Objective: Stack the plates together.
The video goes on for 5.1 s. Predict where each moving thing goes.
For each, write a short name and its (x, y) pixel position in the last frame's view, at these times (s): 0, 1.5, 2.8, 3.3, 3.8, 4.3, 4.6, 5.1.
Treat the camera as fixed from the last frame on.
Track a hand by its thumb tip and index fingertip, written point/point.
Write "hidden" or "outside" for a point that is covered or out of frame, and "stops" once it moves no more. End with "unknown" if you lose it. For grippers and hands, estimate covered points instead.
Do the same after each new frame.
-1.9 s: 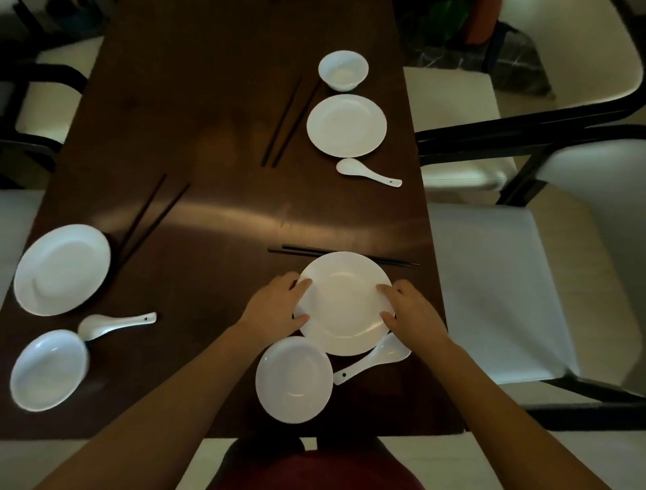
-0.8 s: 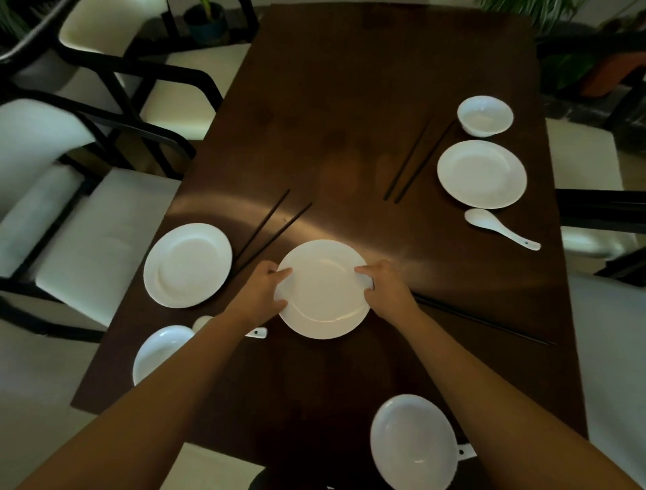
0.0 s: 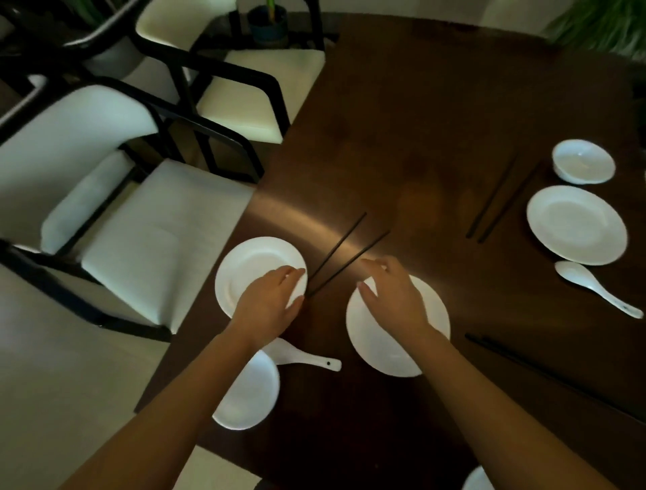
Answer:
white plate: (259, 275) (376, 284) (412, 307) (449, 271) (458, 256) stops
white plate: (576, 224) (576, 224) (576, 224) (576, 224) (576, 224) (579, 227) (590, 229) (490, 246)
left hand: (302, 295)/(301, 266) (344, 286)/(344, 247) (387, 314)/(386, 274) (450, 307)/(459, 281) (465, 305)/(474, 284) (475, 302)/(482, 279) (470, 304)/(480, 279) (460, 284)/(474, 246)
right hand: (360, 279)/(364, 256) (415, 295)/(422, 266) (459, 318)/(461, 293) (495, 285)/(500, 260) (614, 262)/outside (611, 256)/(615, 250) (636, 258)/(633, 250) (540, 261)/(537, 252)

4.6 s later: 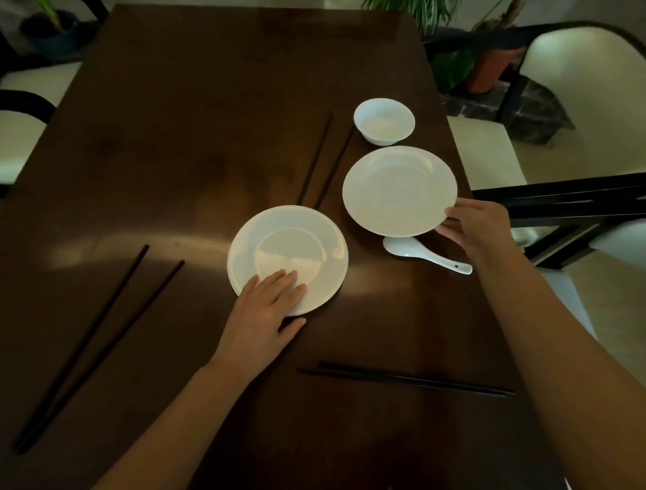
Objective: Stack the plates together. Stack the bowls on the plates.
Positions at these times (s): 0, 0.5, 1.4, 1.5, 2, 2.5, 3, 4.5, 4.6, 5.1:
white plate: (400, 191) (296, 244) (288, 261) (288, 260) (239, 346) outside outside outside stops
left hand: (299, 322)/(302, 287) (266, 306)/(265, 254) (233, 272)/(222, 252) (230, 269)/(234, 261) (171, 373)/(171, 350) outside outside outside outside outside
right hand: (446, 210)/(444, 202) (353, 246)/(347, 235) (339, 252)/(345, 237) (337, 251)/(337, 237) (301, 325)/(300, 303) (281, 474)/(279, 440) outside/(273, 473) outside outside outside

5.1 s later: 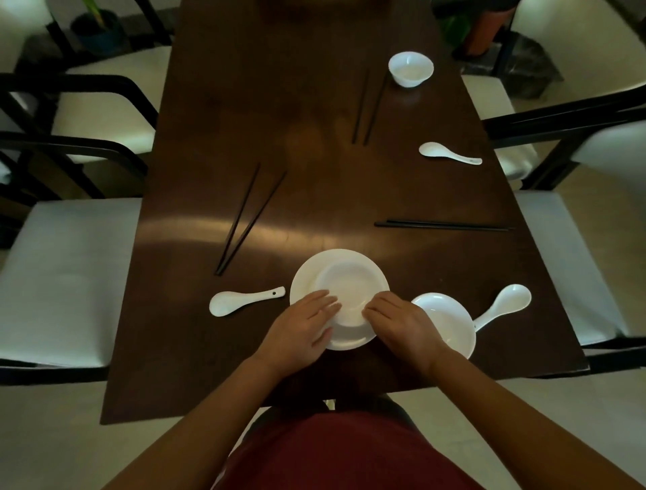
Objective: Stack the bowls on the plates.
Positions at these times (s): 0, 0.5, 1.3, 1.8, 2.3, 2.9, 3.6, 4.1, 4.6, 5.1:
small white bowl: (442, 326) (442, 326) (408, 268) (351, 288) (341, 290) (342, 299) stops
small white bowl: (411, 69) (411, 69) (411, 69) (411, 69) (411, 69) (411, 69) (411, 69) (409, 68) (412, 62) (381, 114)
left hand: (329, 322)/(333, 298) (316, 294)/(316, 289) (313, 281)/(316, 289) (320, 288)/(321, 284) (309, 294)/(306, 283) (341, 170)/(339, 140) (412, 37)/(410, 25) (391, 74)/(385, 76) (388, 63)/(389, 53) (350, 110)/(351, 97)
right hand: (373, 334)/(367, 315) (448, 310)/(443, 283) (435, 269)/(428, 250) (377, 283)/(376, 271) (372, 278)/(371, 270) (439, 170)/(442, 156) (453, 36)/(454, 24) (426, 71)/(428, 66) (425, 68)/(430, 53) (407, 122)/(406, 103)

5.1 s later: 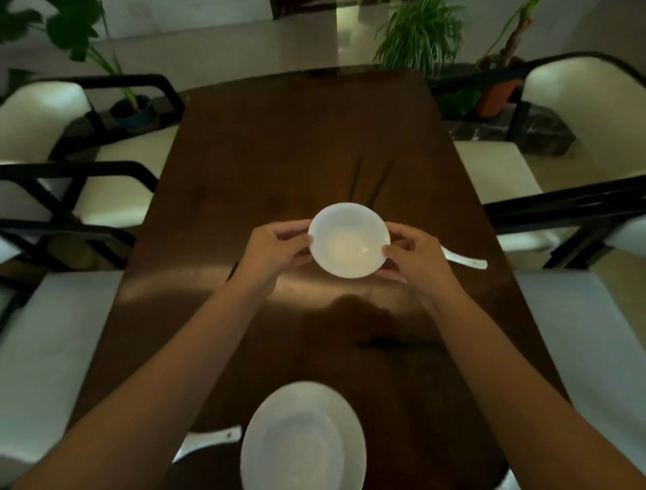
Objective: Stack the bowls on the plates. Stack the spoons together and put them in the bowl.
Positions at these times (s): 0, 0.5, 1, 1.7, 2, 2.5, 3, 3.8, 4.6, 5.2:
small white bowl: (348, 239) (297, 430) (299, 460) stops
white soup spoon: (200, 441) (200, 441) (200, 441) (200, 441) (191, 440) (170, 445) (213, 399) (414, 408) (447, 464) hidden
white soup spoon: outside outside outside outside outside outside outside (504, 476) (474, 427) (437, 401)
left hand: (310, 237)/(314, 221) (252, 433)/(260, 402) (254, 461)/(259, 431) (173, 470)/(171, 429) (169, 462)/(170, 419) (145, 459)/(148, 425) (199, 409)/(213, 388) (412, 421)/(406, 397) (460, 423)/(470, 408) (448, 421)/(450, 409)
right hand: (379, 248)/(379, 223) (337, 438)/(337, 406) (338, 460)/(341, 419) (220, 434)/(217, 408) (213, 441)/(209, 425) (191, 435)/(193, 428) (209, 443)/(202, 436) (542, 465)/(549, 445) (478, 374)/(503, 381) (444, 358)/(453, 345)

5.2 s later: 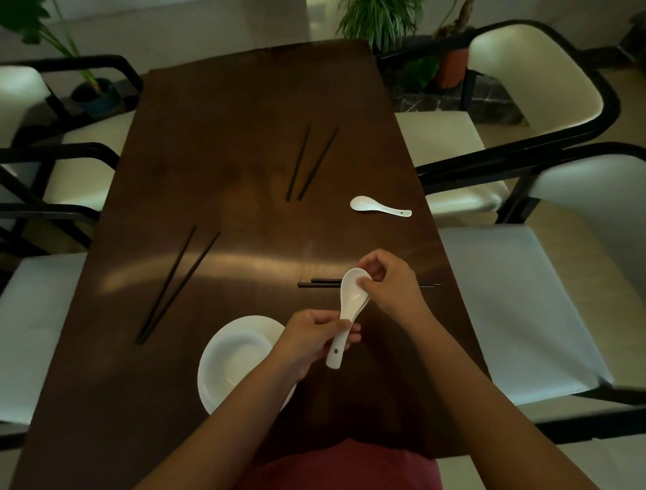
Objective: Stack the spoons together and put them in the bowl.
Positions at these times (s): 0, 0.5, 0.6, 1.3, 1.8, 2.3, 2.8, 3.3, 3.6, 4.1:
white soup spoon: hidden hidden hidden (303, 257) (281, 316) hidden hidden hidden hidden hidden
white soup spoon: (348, 312) (316, 268) (306, 266) (304, 252) (282, 309) hidden hidden hidden hidden hidden
white soup spoon: (378, 207) (375, 205) (371, 206) (317, 252) (291, 278) (263, 301) (225, 348) (226, 364) (228, 367) (236, 370)
left hand: (350, 321)/(353, 314) (316, 276)/(316, 269) (309, 273)/(308, 267) (303, 271)/(307, 267) (283, 285)/(291, 280) (244, 311)/(259, 310) (177, 362)/(181, 354) (177, 378)/(178, 370) (180, 378)/(182, 371) (169, 368)/(172, 366)
right hand: (353, 278)/(358, 266) (376, 215)/(378, 197) (376, 213)/(377, 197) (313, 254)/(315, 252) (290, 279)/(293, 281) (281, 271)/(273, 262) (261, 341)/(256, 333) (260, 352)/(253, 346) (262, 350)/(255, 344) (255, 341)/(250, 335)

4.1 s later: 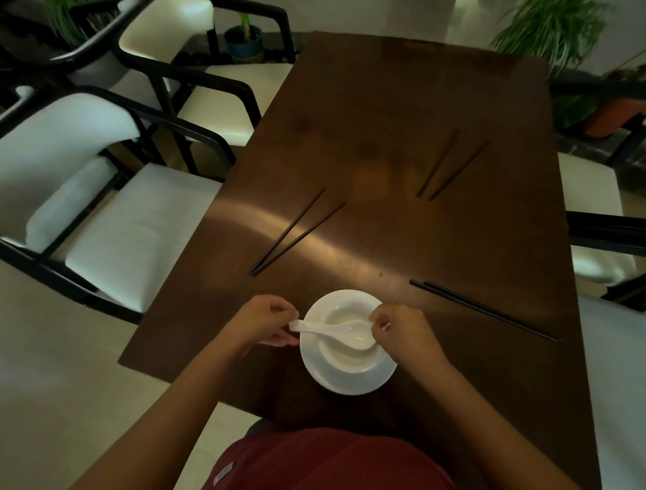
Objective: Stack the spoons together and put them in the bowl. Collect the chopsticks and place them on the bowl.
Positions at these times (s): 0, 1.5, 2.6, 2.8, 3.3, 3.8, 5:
pair of black chopsticks: (295, 234) (342, 236) (403, 241) (396, 237) (477, 241) (464, 227) (485, 219)
pair of black chopsticks: (485, 309) (485, 309) (484, 307) (488, 312) (513, 241) (491, 223) (515, 213)
left hand: (296, 310)/(298, 310) (326, 249)/(329, 248) (400, 264)/(408, 261) (395, 259)/(401, 256) (465, 248)/(477, 256) (456, 246)/(468, 247) (454, 232)/(469, 245)
right hand: (377, 318)/(369, 311) (365, 219)/(354, 217) (489, 318)/(482, 314) (492, 319)/(484, 318) (522, 235)/(509, 234) (512, 196)/(521, 178) (497, 191)/(489, 200)

